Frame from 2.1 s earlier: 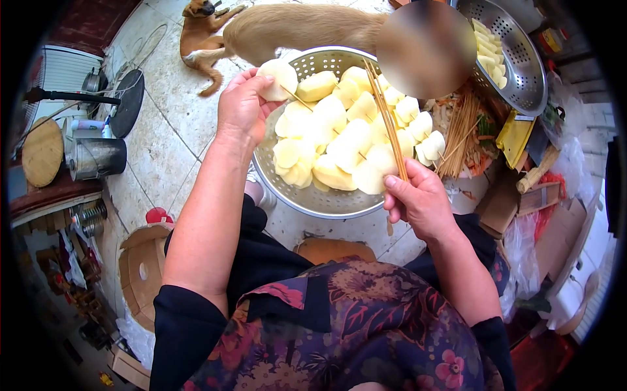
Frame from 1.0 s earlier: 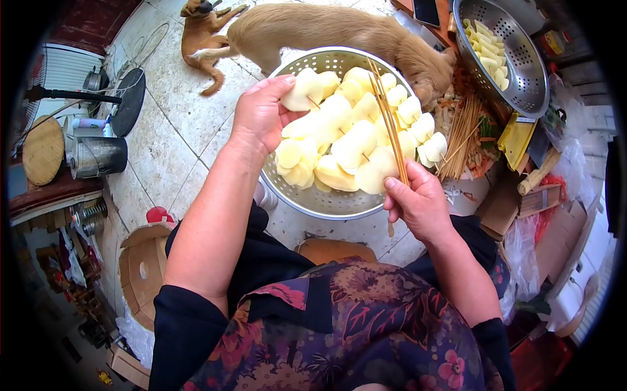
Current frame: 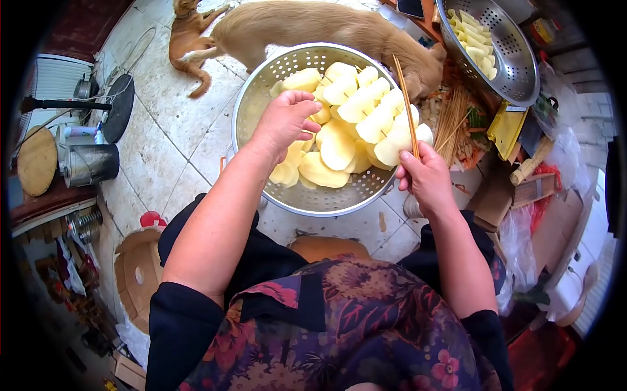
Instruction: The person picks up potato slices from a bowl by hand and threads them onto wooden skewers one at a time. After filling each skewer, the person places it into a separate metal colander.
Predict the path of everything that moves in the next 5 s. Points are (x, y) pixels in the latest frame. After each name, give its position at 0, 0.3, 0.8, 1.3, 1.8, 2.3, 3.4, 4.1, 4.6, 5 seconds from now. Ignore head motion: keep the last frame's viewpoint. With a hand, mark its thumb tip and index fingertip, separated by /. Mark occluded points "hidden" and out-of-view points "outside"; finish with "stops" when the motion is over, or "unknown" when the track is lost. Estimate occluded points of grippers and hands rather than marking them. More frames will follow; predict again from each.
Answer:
bunch of wooden skewers: (409, 109) (410, 107) (405, 111) (390, 118) (354, 131) (353, 125) (352, 125) (378, 122) (390, 112) (393, 113)
wooden skewer with potato slices: hidden hidden hidden hidden (339, 140) (333, 143) (333, 140) (333, 128) (350, 114) (349, 115)
round potato slice: (336, 147) (336, 147) (336, 147) (340, 149) (310, 114) (294, 100) (313, 115) (323, 115) (374, 151) (376, 152)
left hand: (318, 104)/(313, 101) (322, 125)/(313, 116) (331, 156)/(319, 140) (329, 152)/(321, 140) (299, 119)/(301, 109) (288, 100)/(291, 87) (302, 98)/(304, 96) (316, 101)/(319, 100) (336, 122)/(329, 123) (330, 144)/(324, 132)
right hand: (403, 153)/(398, 150) (405, 148)/(399, 145) (406, 148)/(399, 145) (401, 161)/(396, 155) (368, 176)/(358, 175) (365, 178)/(357, 176) (366, 179)/(359, 175) (371, 170)/(367, 163) (380, 161)/(374, 156) (383, 163)/(376, 157)

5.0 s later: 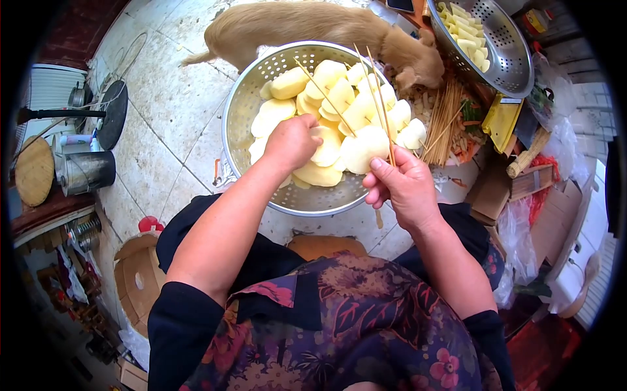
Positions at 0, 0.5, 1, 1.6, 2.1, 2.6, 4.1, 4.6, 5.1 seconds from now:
bunch of wooden skewers: (382, 109) (363, 120) (358, 116) (358, 116) (358, 117) (371, 113) (358, 116) stops
wooden skewer with potato slices: (338, 113) (318, 128) (310, 130) (314, 131) (318, 130) (334, 121) (316, 130) stops
round potato slice: (365, 150) (352, 162) (350, 165) (352, 163) (352, 163) (360, 152) (352, 163) stops
round potato slice: (326, 146) (274, 94) (242, 78) (266, 89) (283, 95) (336, 124) (323, 135) stops
round potato slice: hidden (320, 148) (320, 148) (320, 148) (320, 148) (320, 148) (249, 75) (266, 80) (271, 85)
left hand: (321, 143)/(315, 131) (272, 85)/(273, 84) (237, 71)/(239, 64) (251, 76)/(259, 71) (275, 81)/(282, 83) (312, 104)/(313, 109) (245, 74)/(246, 65) (258, 74)/(261, 71) (256, 71)/(259, 70)
right hand: (374, 160)/(367, 154) (362, 172)/(356, 169) (361, 173)/(354, 171) (362, 172)/(356, 173) (362, 173)/(354, 169) (370, 161)/(362, 158) (362, 172)/(356, 170) (366, 169)/(358, 167) (363, 171)/(356, 172)

